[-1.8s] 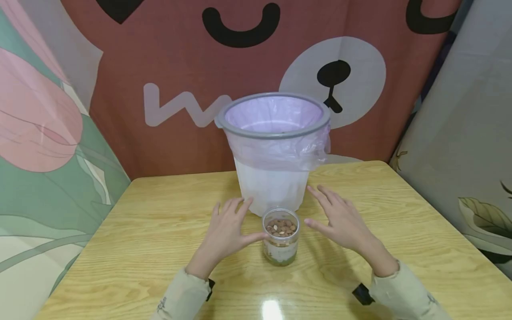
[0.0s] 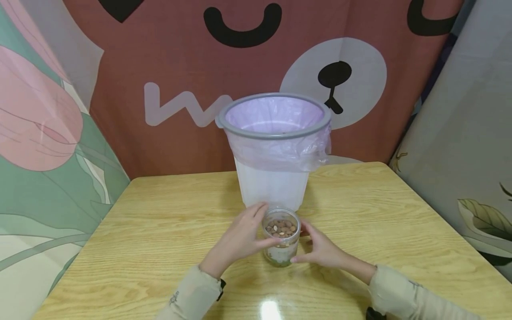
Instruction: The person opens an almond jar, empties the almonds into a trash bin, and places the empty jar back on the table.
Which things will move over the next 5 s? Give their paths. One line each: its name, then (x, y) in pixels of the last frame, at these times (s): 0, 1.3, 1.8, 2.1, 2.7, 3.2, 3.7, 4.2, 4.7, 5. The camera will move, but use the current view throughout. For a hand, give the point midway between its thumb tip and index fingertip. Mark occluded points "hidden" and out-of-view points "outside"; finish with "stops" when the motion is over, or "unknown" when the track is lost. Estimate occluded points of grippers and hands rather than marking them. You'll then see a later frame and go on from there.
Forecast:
left hand: (277, 223) (283, 223) (282, 223) (281, 223) (280, 224) (281, 225) (277, 226) (286, 224) (301, 222) (303, 225)
right hand: (294, 238) (284, 243) (285, 243) (289, 241) (295, 246) stops

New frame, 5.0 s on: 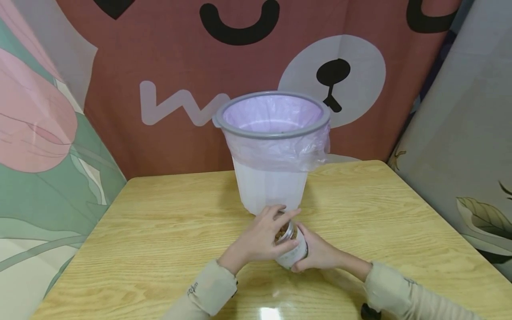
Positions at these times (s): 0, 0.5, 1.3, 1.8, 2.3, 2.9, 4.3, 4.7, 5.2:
left hand: (302, 225) (297, 223) (297, 223) (297, 221) (291, 223) (290, 225) (294, 225) stops

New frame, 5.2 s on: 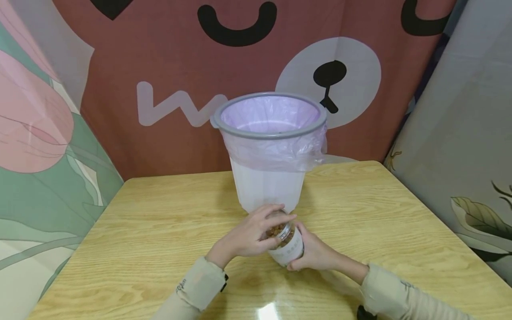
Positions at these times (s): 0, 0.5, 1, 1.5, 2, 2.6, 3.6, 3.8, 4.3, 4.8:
left hand: (291, 229) (294, 226) (295, 224) (291, 227) (295, 223) (293, 222) (288, 222) (289, 219) (284, 223) (281, 224)

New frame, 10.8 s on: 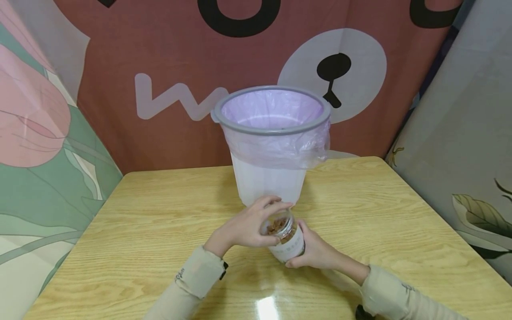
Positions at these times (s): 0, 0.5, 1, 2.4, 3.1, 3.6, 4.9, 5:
clear plastic jar lid: (276, 222) (276, 222) (275, 222) (265, 223) (260, 225) (255, 228) (244, 237) (243, 237)
left hand: (289, 223) (288, 222) (286, 223) (268, 226) (263, 227) (261, 230) (254, 240) (253, 240)

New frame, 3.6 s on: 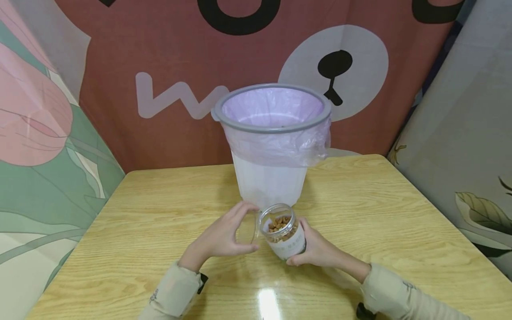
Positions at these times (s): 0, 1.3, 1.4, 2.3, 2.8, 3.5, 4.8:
clear plastic jar lid: (255, 227) (245, 235) (244, 235) (247, 243) (245, 248) (247, 251) (249, 254)
left hand: (262, 228) (255, 238) (254, 238) (244, 250) (238, 257) (242, 258) (246, 262)

